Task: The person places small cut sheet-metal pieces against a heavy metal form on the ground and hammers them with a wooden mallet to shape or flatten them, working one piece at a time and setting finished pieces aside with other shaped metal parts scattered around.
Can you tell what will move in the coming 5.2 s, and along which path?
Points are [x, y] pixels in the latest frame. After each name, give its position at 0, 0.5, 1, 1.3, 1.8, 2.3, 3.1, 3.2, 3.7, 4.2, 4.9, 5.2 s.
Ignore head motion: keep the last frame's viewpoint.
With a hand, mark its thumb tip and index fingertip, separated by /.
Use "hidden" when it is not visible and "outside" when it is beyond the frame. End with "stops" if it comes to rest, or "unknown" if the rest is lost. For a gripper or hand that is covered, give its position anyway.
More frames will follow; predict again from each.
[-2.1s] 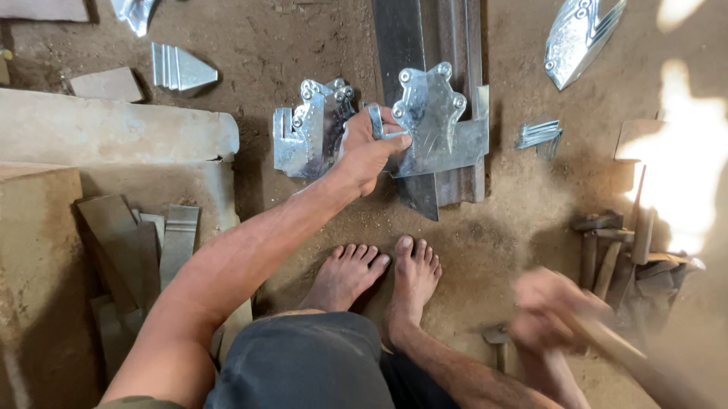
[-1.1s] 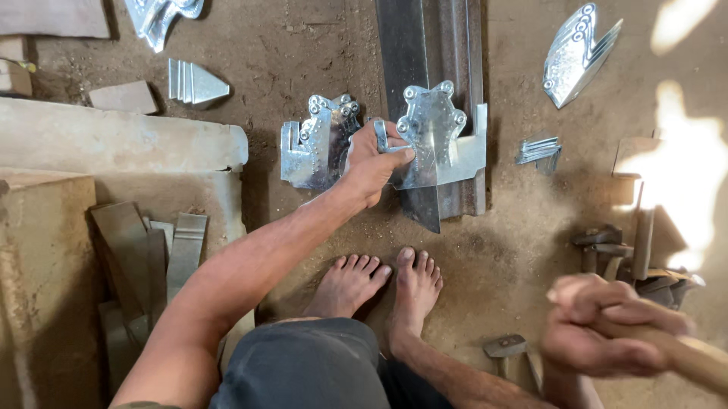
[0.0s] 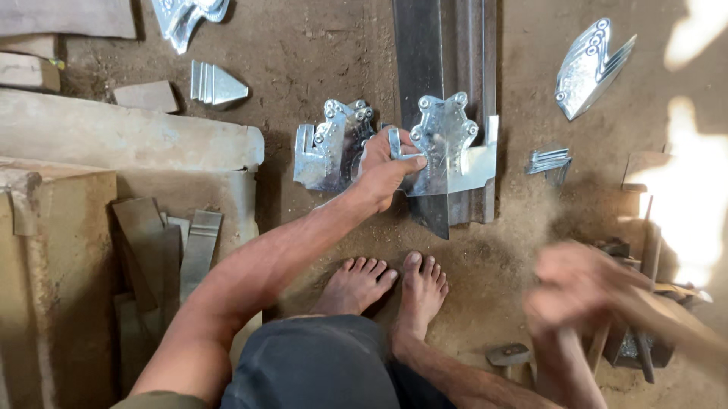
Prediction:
wooden mallet: [682, 332] [652, 332] [545, 219] [521, 255] [519, 255] [518, 254] [529, 252] stops
crown-shaped embossed metal plate: [446, 148] [382, 151] [343, 159] hidden hidden hidden hidden hidden hidden hidden hidden hidden
stack of embossed metal plates: [332, 150] [332, 150] [332, 150] [350, 168] [378, 59] [328, 75] stops
crown-shaped embossed metal plate: hidden hidden hidden hidden hidden hidden [369, 118] [375, 130] [378, 148] [402, 151] [417, 153] [420, 150]
left hand: [422, 164]/[413, 147] [358, 160]/[347, 133] [321, 161]/[316, 104] [346, 153]/[337, 96] [333, 49]/[343, 57] [274, 28]/outside [322, 105]/[318, 85] [342, 131]/[343, 116] [350, 152]/[347, 137] [371, 156]/[358, 129] [420, 205]/[430, 137] [421, 204]/[432, 136]
right hand: [559, 253]/[559, 248] [588, 289]/[583, 285] [492, 268]/[492, 274] [504, 306]/[521, 304] [495, 296]/[514, 301] [497, 295]/[513, 302] [516, 283]/[529, 285] [500, 262]/[514, 262] [456, 209]/[464, 198] [439, 178]/[443, 174] [514, 282]/[538, 277] [519, 321]/[530, 319]

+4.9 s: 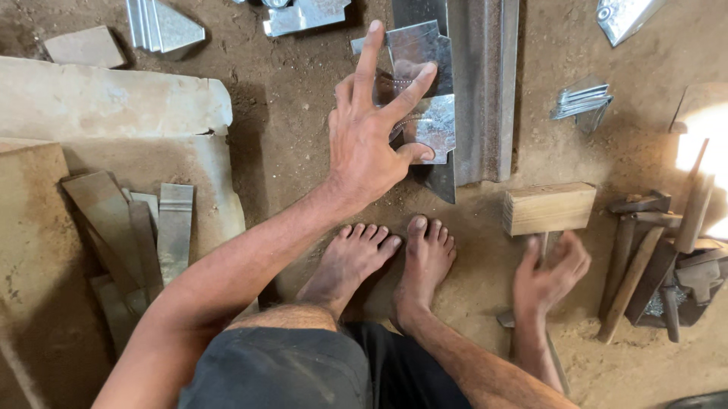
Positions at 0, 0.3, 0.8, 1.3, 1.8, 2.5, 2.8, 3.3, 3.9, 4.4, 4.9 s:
wooden mallet: [549, 211] [558, 209] [522, 141] [680, 371] [697, 352] outside [704, 127] [548, 63] [723, 19] outside [680, 24]
crown-shaped embossed metal plate: [421, 100] [425, 96] [421, 104] [428, 96] [422, 100] [418, 98] [429, 97] [432, 99] [439, 92] [436, 89] [435, 98]
left hand: [427, 162]/[435, 79] [428, 160]/[438, 77] [426, 160]/[435, 76] [429, 156]/[440, 74] [425, 159]/[436, 76] [432, 165]/[401, 46] [433, 165]/[427, 36] [429, 164]/[421, 44] [433, 160]/[429, 32] [432, 162]/[427, 30] [431, 163]/[424, 26]
right hand: [533, 240]/[560, 234] [536, 280]/[548, 277] [508, 227]/[495, 235] [614, 318]/[609, 287] [605, 292]/[605, 267] [609, 206]/[580, 200] [563, 191]/[554, 189] [526, 188]/[513, 200] [620, 226]/[601, 222] [582, 205]/[584, 210] [593, 170]/[549, 175]

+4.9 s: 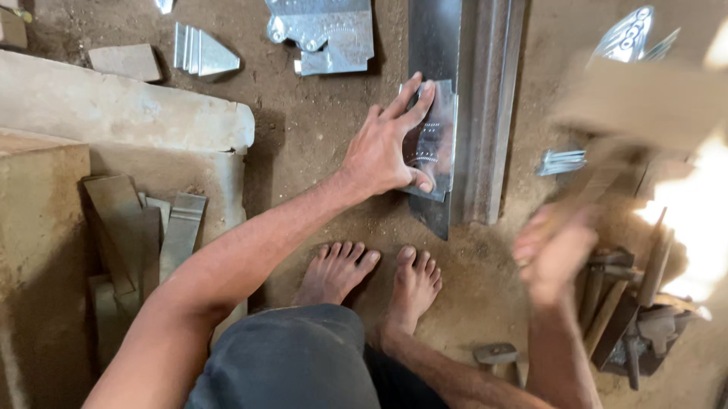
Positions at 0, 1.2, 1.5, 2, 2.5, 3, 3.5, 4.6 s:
wooden mallet: [637, 114] [642, 130] [617, 132] [563, 168] [617, 181] [590, 157] [656, 170] [648, 268]
crown-shaped embossed metal plate: [431, 139] [430, 132] [425, 149] [425, 128] [424, 115] [421, 125] [426, 133] [423, 137]
left hand: [423, 196]/[427, 75] [422, 194]/[427, 73] [419, 206]/[425, 85] [433, 194]/[416, 76] [436, 179]/[418, 54] [431, 183]/[412, 64] [435, 195]/[419, 76] [434, 192]/[416, 72]
right hand: [565, 219]/[527, 218] [598, 221]/[541, 230] [553, 217]/[515, 237] [507, 236]/[491, 238] [547, 252]/[528, 247] [528, 238]/[511, 251] [575, 274]/[565, 267] [603, 268]/[544, 265]

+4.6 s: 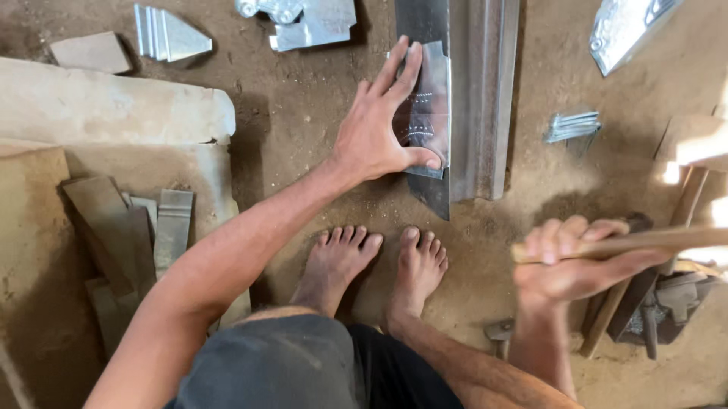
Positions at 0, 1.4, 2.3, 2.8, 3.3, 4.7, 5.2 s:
wooden mallet: [671, 240] [561, 141] [628, 149] [548, 96] hidden [702, 356] [645, 73]
crown-shaped embossed metal plate: [424, 110] [429, 104] [438, 103] [439, 104] [440, 106] [435, 104] [430, 96]
right hand: [620, 241]/[557, 240] [523, 226]/[507, 221] [551, 217]/[550, 220] [518, 190]/[505, 204] [596, 217]/[578, 221] [612, 277]/[606, 270] [543, 187]/[533, 197]

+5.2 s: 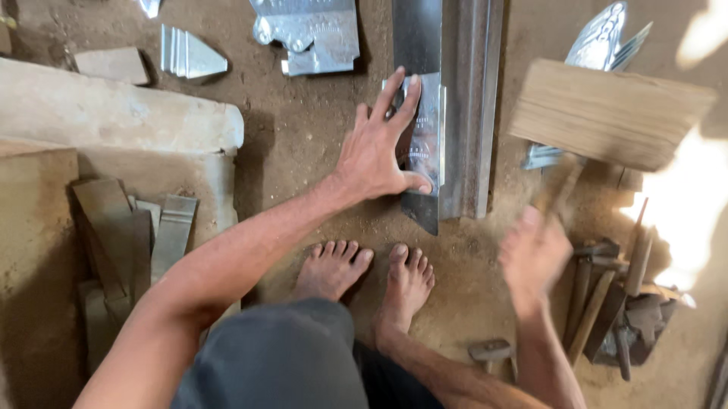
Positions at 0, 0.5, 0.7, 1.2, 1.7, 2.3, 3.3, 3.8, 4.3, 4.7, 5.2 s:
wooden mallet: [605, 123] [576, 165] [565, 180] [645, 302] [528, 111] [630, 113] [575, 149] [632, 276] [601, 222] [481, 272] [481, 272]
crown-shaped embossed metal plate: [422, 132] [421, 144] [424, 135] [425, 129] [424, 127] [424, 133] [420, 137] [425, 125] [425, 133] [411, 150] [420, 191]
left hand: [424, 201]/[414, 83] [438, 199]/[427, 90] [439, 190]/[430, 84] [440, 195]/[428, 84] [438, 191]/[427, 81] [432, 191]/[427, 85] [432, 198]/[425, 91] [432, 195]/[426, 88] [430, 203]/[423, 95] [356, 196]/[398, 157] [366, 185]/[370, 180]
right hand: [523, 219]/[514, 228] [693, 353]/[663, 346] [540, 269]/[530, 274] [598, 288]/[570, 288] [542, 215]/[522, 227] [550, 212]/[531, 221] [532, 230]/[504, 240] [599, 277]/[552, 262] [522, 290]/[514, 300] [517, 295]/[543, 292] [544, 168]/[534, 149]

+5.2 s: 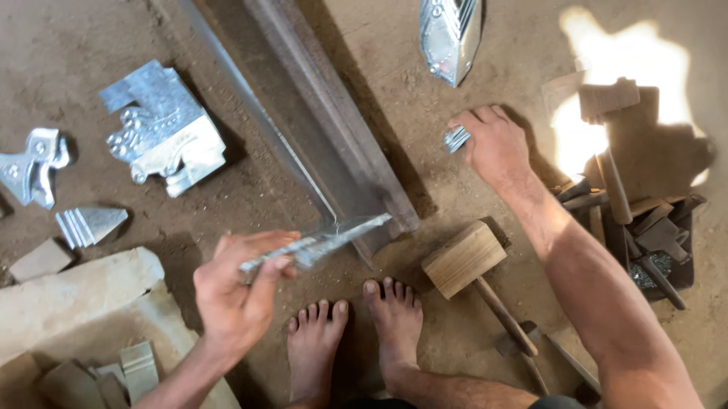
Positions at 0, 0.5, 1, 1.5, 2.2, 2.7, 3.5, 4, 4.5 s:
crown-shaped embossed metal plate: [318, 244] [459, 127] [469, 133] [485, 141] stops
bunch of small folded metal pieces: [457, 139] [497, 81] [535, 25] stops
crown-shaped embossed metal plate: hidden hidden hidden hidden [184, 112] [187, 114] [291, 195] [264, 191] [295, 193]
left hand: [281, 256]/[285, 248] [398, 184]/[395, 175] [180, 187]/[175, 174] [107, 150]/[109, 149] [170, 135]/[125, 119] [192, 142]/[129, 131] [234, 210]/[217, 195] [252, 208]/[241, 190] [269, 207]/[259, 193]

